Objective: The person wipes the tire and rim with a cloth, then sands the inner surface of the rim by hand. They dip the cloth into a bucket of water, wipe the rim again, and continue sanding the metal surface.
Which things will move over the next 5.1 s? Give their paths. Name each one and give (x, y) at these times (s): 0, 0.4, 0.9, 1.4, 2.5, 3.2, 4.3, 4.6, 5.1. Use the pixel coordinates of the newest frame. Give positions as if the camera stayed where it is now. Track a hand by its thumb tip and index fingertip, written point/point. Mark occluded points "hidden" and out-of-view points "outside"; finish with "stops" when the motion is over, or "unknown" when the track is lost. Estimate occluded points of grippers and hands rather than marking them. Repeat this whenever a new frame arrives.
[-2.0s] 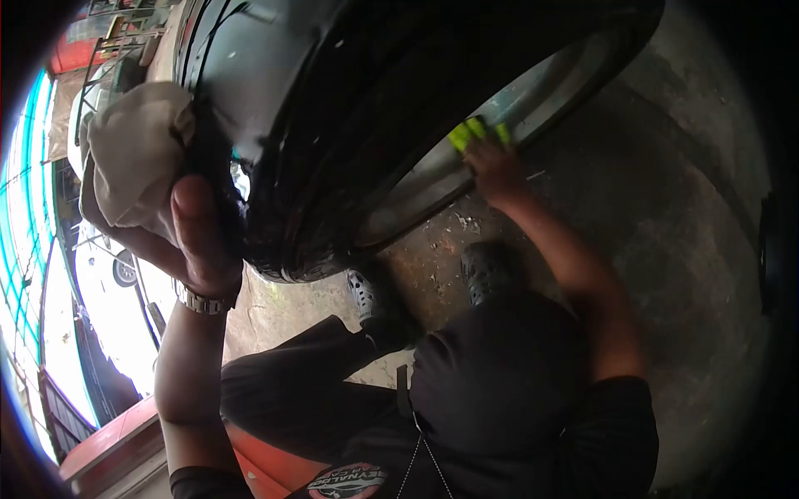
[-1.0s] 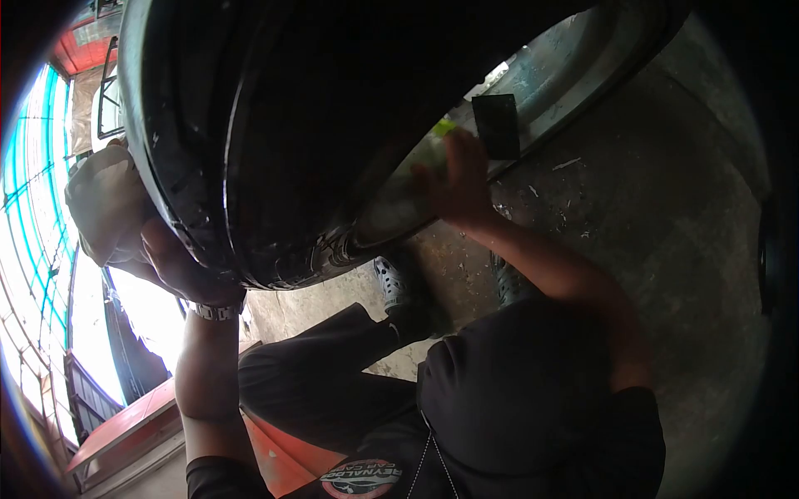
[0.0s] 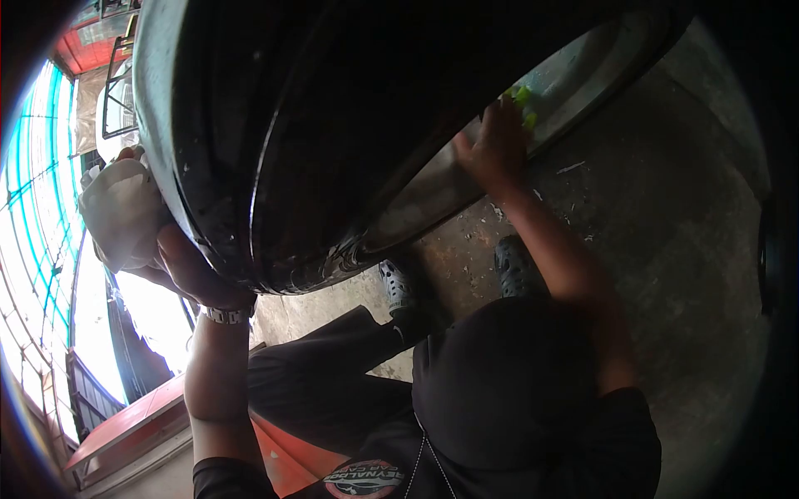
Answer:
car wheel with black tire and silver rim: (381, 125) (382, 123) (380, 123) (360, 126) (419, 99) (448, 50) (427, 96) (416, 90) (362, 48)
white cloth: (122, 210) (118, 206) (122, 211) (124, 211) (140, 115) (150, 45) (122, 100) (132, 121) (126, 116)
black sandpaper piece: (510, 129) (510, 129) (510, 129) (505, 146) hidden hidden hidden hidden hidden
left hand: (162, 219)/(145, 168) (164, 230)/(147, 180) (166, 230)/(147, 178) (171, 225)/(139, 169) (167, 122)/(96, 117) (159, 63)/(107, 42) (142, 107)/(94, 99) (164, 130)/(93, 130) (184, 120)/(71, 112)
right hand: (447, 131)/(490, 88) (415, 142)/(472, 92) (408, 147)/(462, 92) (497, 164)/(503, 114) (490, 144)/(491, 136) (484, 154)/(476, 141) (507, 136)/(497, 126) (493, 144)/(479, 133) (507, 127)/(491, 117)

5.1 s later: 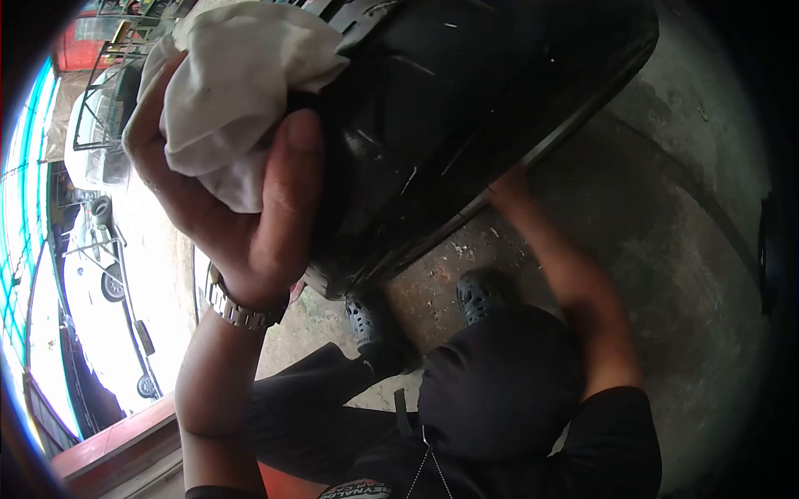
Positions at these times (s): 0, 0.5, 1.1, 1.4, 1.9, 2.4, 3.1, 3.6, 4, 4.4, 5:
car wheel with black tire and silver rim: (456, 112) (482, 111) (510, 118) (489, 113) (431, 129) (430, 123) (395, 108) (421, 108) (420, 118) hidden hidden
white cloth: (237, 94) (260, 63) (270, 77) (244, 106) (221, 154) (231, 130) (210, 136) (230, 127) (227, 131) hidden hidden
left hand: (297, 119)/(166, 61) (412, 96)/(167, 14) (428, 200)/(188, 33) (384, 210)/(158, 82) (334, 240)/(153, 132) (370, 207)/(174, 74) (351, 195)/(141, 93) (354, 188)/(141, 85) (379, 180)/(145, 63) unknown
right hand: (473, 172)/(460, 163) (482, 177)/(467, 168) (474, 195)/(459, 181) (472, 190)/(456, 177) (488, 176)/(475, 168) (476, 179)/(465, 168) (460, 207)/(453, 182) (428, 220)/(428, 208) (471, 182)/(465, 172) (481, 187)/(470, 174) (457, 212)/(456, 211)

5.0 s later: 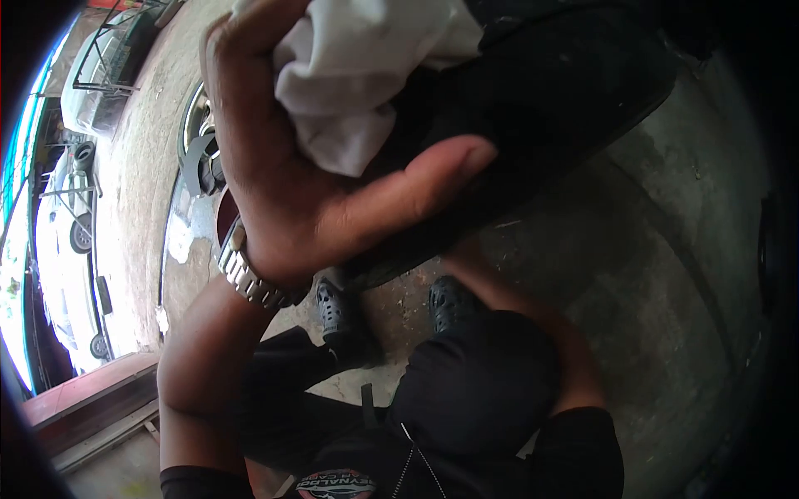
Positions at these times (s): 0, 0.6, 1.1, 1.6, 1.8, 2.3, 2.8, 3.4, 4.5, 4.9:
right hand: (448, 216)/(447, 214) (453, 204)/(449, 196) (454, 206)/(450, 198) (450, 208)/(447, 195) (451, 212)/(447, 197) (448, 203)/(447, 194) (431, 220)/(428, 207) (454, 201)/(449, 188) (465, 218)/(457, 202) (466, 198)/(456, 186)

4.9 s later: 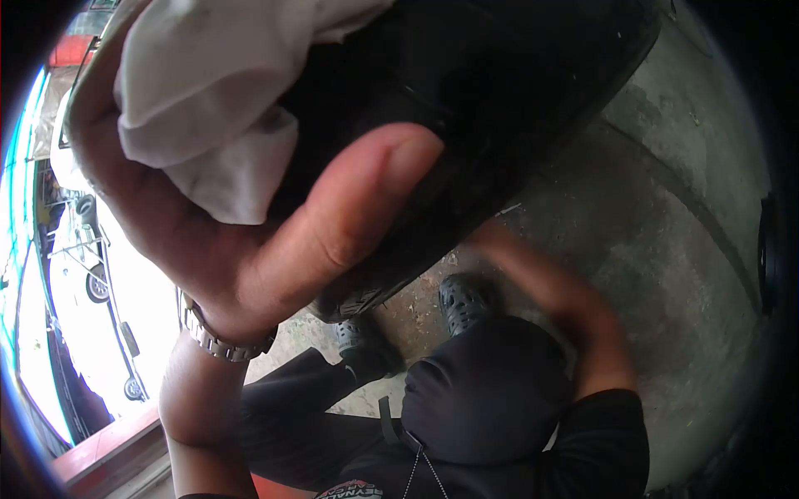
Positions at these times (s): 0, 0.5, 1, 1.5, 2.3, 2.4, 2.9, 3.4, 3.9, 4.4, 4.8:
car wheel with black tire and silver rim: hidden (549, 83) (585, 62) (583, 36) (573, 33) (566, 53) (554, 24) (540, 65) (571, 82) (575, 91) (521, 119)
white cloth: hidden (287, 6) outside outside outside outside outside outside outside outside outside
right hand: (454, 193)/(442, 183) (467, 177)/(452, 159) (477, 151)/(467, 147) (459, 172)/(442, 164) (457, 174)/(452, 171) (472, 164)/(466, 158) (467, 180)/(462, 161) (452, 188)/(445, 179) (461, 172)/(450, 164) (463, 166)/(455, 164) (477, 168)/(470, 166)

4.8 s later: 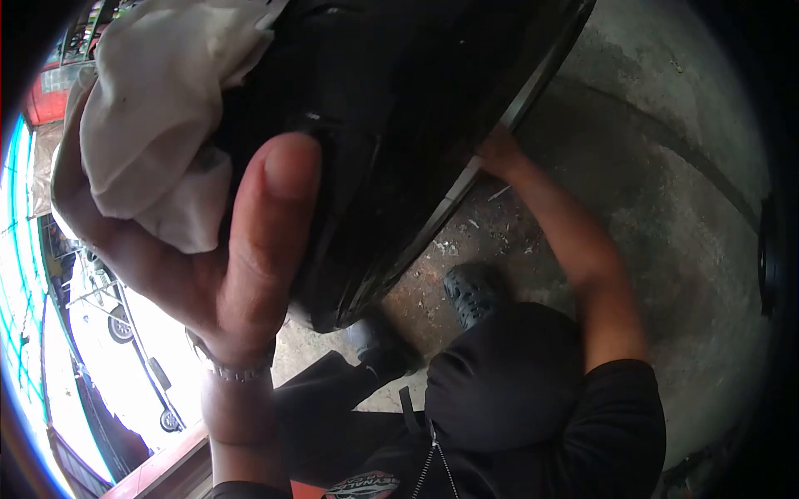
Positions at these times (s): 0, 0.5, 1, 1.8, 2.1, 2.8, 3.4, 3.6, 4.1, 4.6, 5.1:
car wheel with black tire and silver rim: (406, 131) (389, 115) (388, 109) (408, 107) (413, 102) (411, 71) (387, 70) (382, 74) (376, 95) (372, 84) (389, 105)
white cloth: (162, 115) (156, 118) (160, 120) (165, 93) (167, 90) (165, 89) (158, 98) (153, 108) (154, 124) (150, 124) (152, 217)
left hand: (257, 114)/(92, 90) (290, 143)/(82, 97) (245, 129)/(75, 106) (282, 123)/(99, 70) (293, 120)/(103, 52) (289, 132)/(101, 67) (277, 138)/(92, 71) (273, 155)/(95, 84) (277, 167)/(98, 94) (269, 175)/(94, 96) (205, 185)/(77, 152)
right hand: (455, 160)/(447, 160) (439, 160)/(429, 156) (431, 164)/(419, 162) (442, 168)/(425, 160) (451, 158)/(434, 152) (441, 165)/(426, 157) (427, 183)/(412, 172) (439, 182)/(426, 168) (448, 182)/(436, 171) (447, 175)/(437, 163) (423, 202)/(417, 190)

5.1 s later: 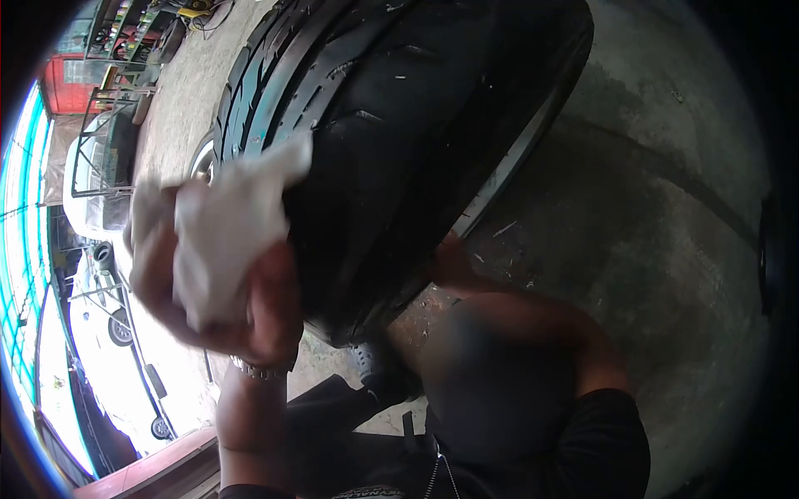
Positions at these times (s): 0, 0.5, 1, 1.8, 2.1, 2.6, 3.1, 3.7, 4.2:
car wheel with black tire and silver rim: (406, 143) (400, 140) (394, 148) (374, 167) (369, 182) (365, 190) (394, 186) (366, 187) (339, 233)
white cloth: (228, 235) (481, 211) (473, 251) (454, 324) (199, 331) (184, 221) (195, 169) hidden hidden
black sandpaper piece: hidden hidden hidden hidden hidden hidden hidden (509, 224) outside
left hand: (280, 216)/(151, 164) (489, 222)/(492, 207) (440, 169)/(438, 175) (466, 328)/(452, 304) (206, 329)/(194, 309) (192, 205)/(185, 184) (208, 153)/(203, 118) (194, 124)/(198, 100) (178, 151)/(171, 139)
right hand: (432, 237)/(428, 225) (460, 213)/(462, 198) (443, 225)/(448, 213) (447, 215)/(435, 202) (448, 220)/(434, 207) (426, 232)/(411, 214) (407, 252)/(397, 240) (528, 237)/(527, 226) outside

